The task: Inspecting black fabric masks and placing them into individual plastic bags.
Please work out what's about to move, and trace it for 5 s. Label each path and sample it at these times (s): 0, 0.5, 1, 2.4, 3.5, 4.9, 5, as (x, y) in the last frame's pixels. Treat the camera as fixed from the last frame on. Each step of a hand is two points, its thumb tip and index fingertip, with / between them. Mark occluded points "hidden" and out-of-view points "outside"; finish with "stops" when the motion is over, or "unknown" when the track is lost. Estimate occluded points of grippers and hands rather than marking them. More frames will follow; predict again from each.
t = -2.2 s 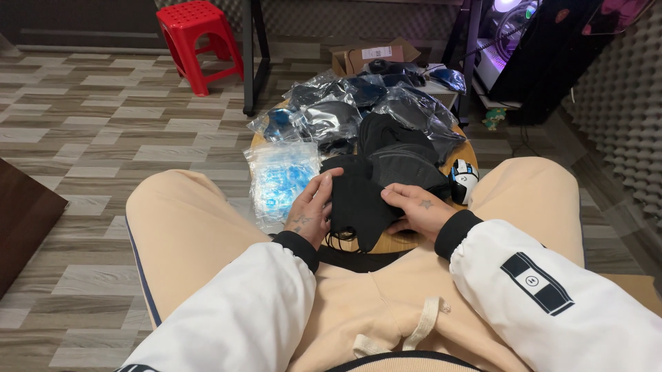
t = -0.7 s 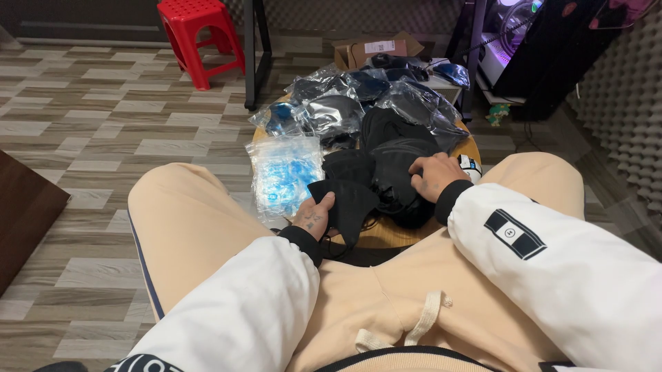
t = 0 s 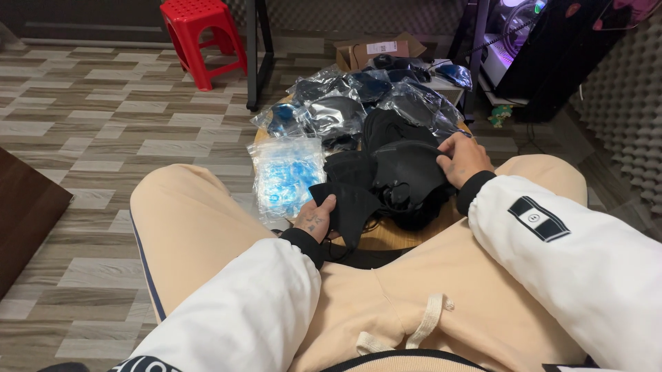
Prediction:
stack of black fabric masks: (348, 210) (342, 204) (343, 206) (360, 205) (348, 206) stops
black fabric mask: (410, 170) (404, 182) (363, 202) (362, 202) hidden hidden hidden
left hand: (334, 192)/(325, 198) (332, 187)/(323, 195) (348, 190)/(344, 194) (326, 169)/(345, 166) (337, 187)/(326, 197) stops
right hand: (442, 161)/(444, 153) (424, 163)/(421, 158) (383, 191)/(386, 189) (382, 190)/(373, 196) (413, 180)/(412, 173) (451, 163)/(453, 157) (455, 160)/(455, 154)

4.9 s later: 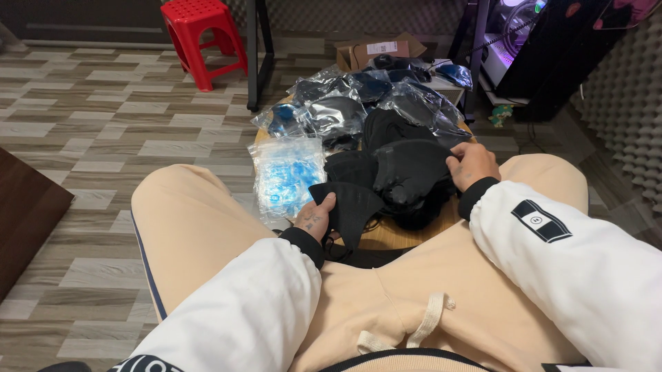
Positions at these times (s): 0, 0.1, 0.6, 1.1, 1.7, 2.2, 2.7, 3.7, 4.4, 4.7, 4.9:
black fabric mask: (413, 167) (416, 165) (394, 191) (361, 207) (359, 208) (361, 204) (362, 203) hidden hidden hidden hidden
left hand: (336, 189)/(325, 198) (337, 190)/(325, 199) (331, 185)/(323, 195) (348, 185)/(343, 190) (336, 176)/(331, 190) (324, 167)/(341, 159) (323, 168)/(342, 166) (338, 189)/(327, 197) (339, 191)/(332, 198) (338, 190)/(330, 198) (333, 188)/(325, 197)
right hand: (450, 162)/(452, 156) (455, 159)/(454, 154) (419, 174)/(411, 172) (391, 196)/(392, 189) (387, 193)/(389, 201) (387, 189)/(381, 201) (382, 184)/(376, 197) (409, 172)/(405, 171) (415, 178)/(416, 172) (431, 163)/(430, 150) (432, 162)/(429, 154)

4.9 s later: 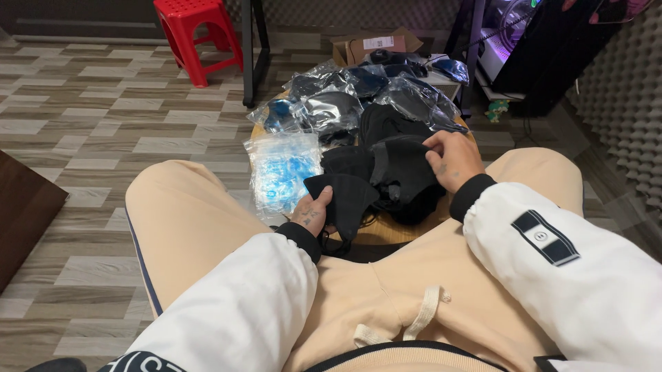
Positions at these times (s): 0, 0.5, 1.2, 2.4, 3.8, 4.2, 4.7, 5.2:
stack of black fabric masks: (344, 200) (340, 197) (350, 203) (359, 202) (351, 204) (351, 204) (351, 205) (346, 202)
black fabric mask: (404, 164) (383, 189) (361, 199) (363, 199) hidden hidden hidden hidden
left hand: (331, 183)/(324, 192) (332, 180)/(324, 189) (326, 149)/(343, 169) (333, 159)/(353, 161) (337, 185)/(328, 193) (338, 185)/(330, 193) (338, 185)/(328, 193) (333, 181)/(322, 190)
right hand: (431, 157)/(427, 149) (401, 171)/(393, 164) (381, 182)/(383, 178) (377, 183)/(371, 189) (415, 173)/(414, 166) (431, 161)/(431, 151) (440, 151)/(437, 149) (441, 145)/(439, 141)

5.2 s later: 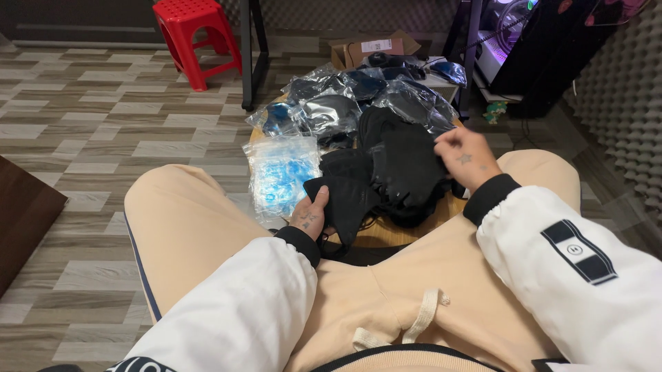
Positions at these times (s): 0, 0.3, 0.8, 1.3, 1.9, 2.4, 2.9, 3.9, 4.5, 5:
stack of black fabric masks: (344, 206) (337, 208) (348, 207) (355, 205) (358, 206) (348, 204) (350, 204) (345, 203) (339, 206) (346, 211)
black fabric mask: (409, 164) (361, 205) (357, 206) (358, 204) (360, 204) hidden hidden hidden hidden hidden
black fabric mask: hidden hidden (401, 161) (401, 161) (401, 161) (401, 161) (401, 161) (409, 166) (358, 213) (359, 208)
left hand: (332, 185)/(321, 193) (326, 177)/(322, 189) (330, 151)/(340, 173) (326, 157)/(346, 158) (340, 166)/(345, 178) (333, 188)/(324, 194) (336, 186)/(326, 194) (331, 184)/(318, 190) (328, 180)/(329, 190) (342, 185)/(343, 193)
right hand: (438, 148)/(437, 143) (382, 186)/(376, 181) (385, 188)/(387, 185) (380, 187)/(376, 197) (377, 182)/(372, 191) (398, 177)/(398, 175) (405, 184)/(404, 179) (433, 156)/(429, 147) (372, 191)/(366, 188) (375, 193)/(379, 186)

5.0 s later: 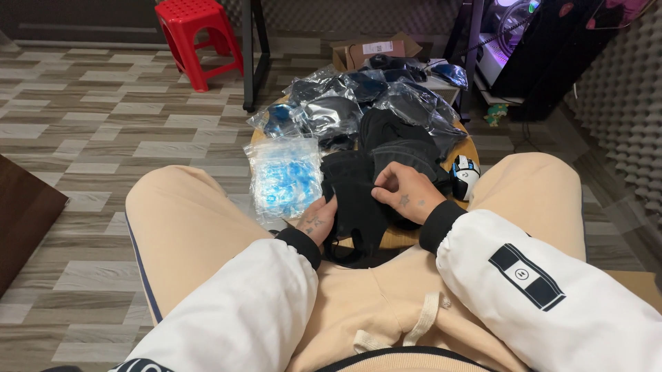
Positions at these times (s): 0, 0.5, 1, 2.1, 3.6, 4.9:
stack of black fabric masks: (346, 212) (357, 210) (354, 206) (348, 206) (339, 200) (356, 204)
black fabric mask: (405, 160) (405, 160) (405, 160) (405, 160) (393, 187) (359, 202)
left hand: (342, 186)/(343, 193) (359, 174)/(343, 192) (325, 165)/(347, 161) (332, 184)/(321, 195) (326, 180)/(318, 189) (327, 159)/(347, 160)
right hand: (375, 194)/(380, 187) (375, 189)/(376, 194) (374, 184)/(369, 195) (405, 191)/(406, 183) (414, 168)/(411, 165) (381, 187)/(377, 196)

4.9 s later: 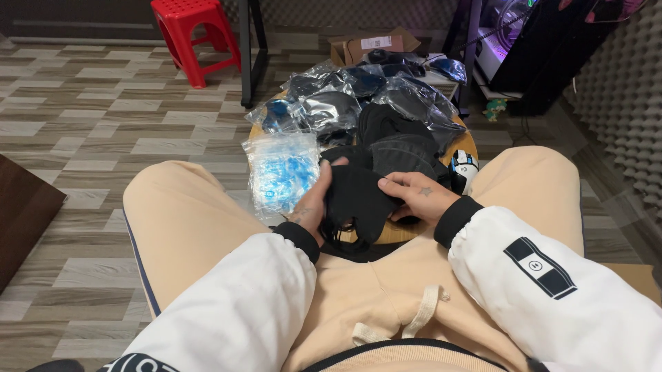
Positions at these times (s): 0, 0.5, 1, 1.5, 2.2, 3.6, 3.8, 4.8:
black fabric mask: (404, 159) (404, 159) (404, 159) (404, 159) (402, 164) (359, 198) stops
left hand: (326, 154)/(346, 156) (320, 157)/(345, 156) (330, 178)/(321, 185) (333, 178)/(320, 186) (330, 176)/(315, 183) (344, 166)/(336, 182) (333, 164)/(335, 177) (339, 175)/(333, 183)
right hand: (380, 182)/(376, 192) (378, 178)/(373, 192) (388, 177)/(392, 174) (402, 182)/(402, 176) (420, 153)/(418, 144) (373, 175)/(377, 172) (376, 177)/(374, 186) (377, 174)/(377, 184)

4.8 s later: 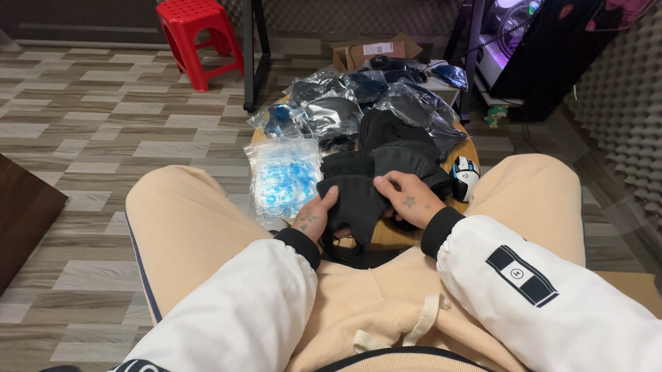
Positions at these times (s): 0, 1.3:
right hand: (378, 180)/(378, 189) (418, 175)/(422, 168)

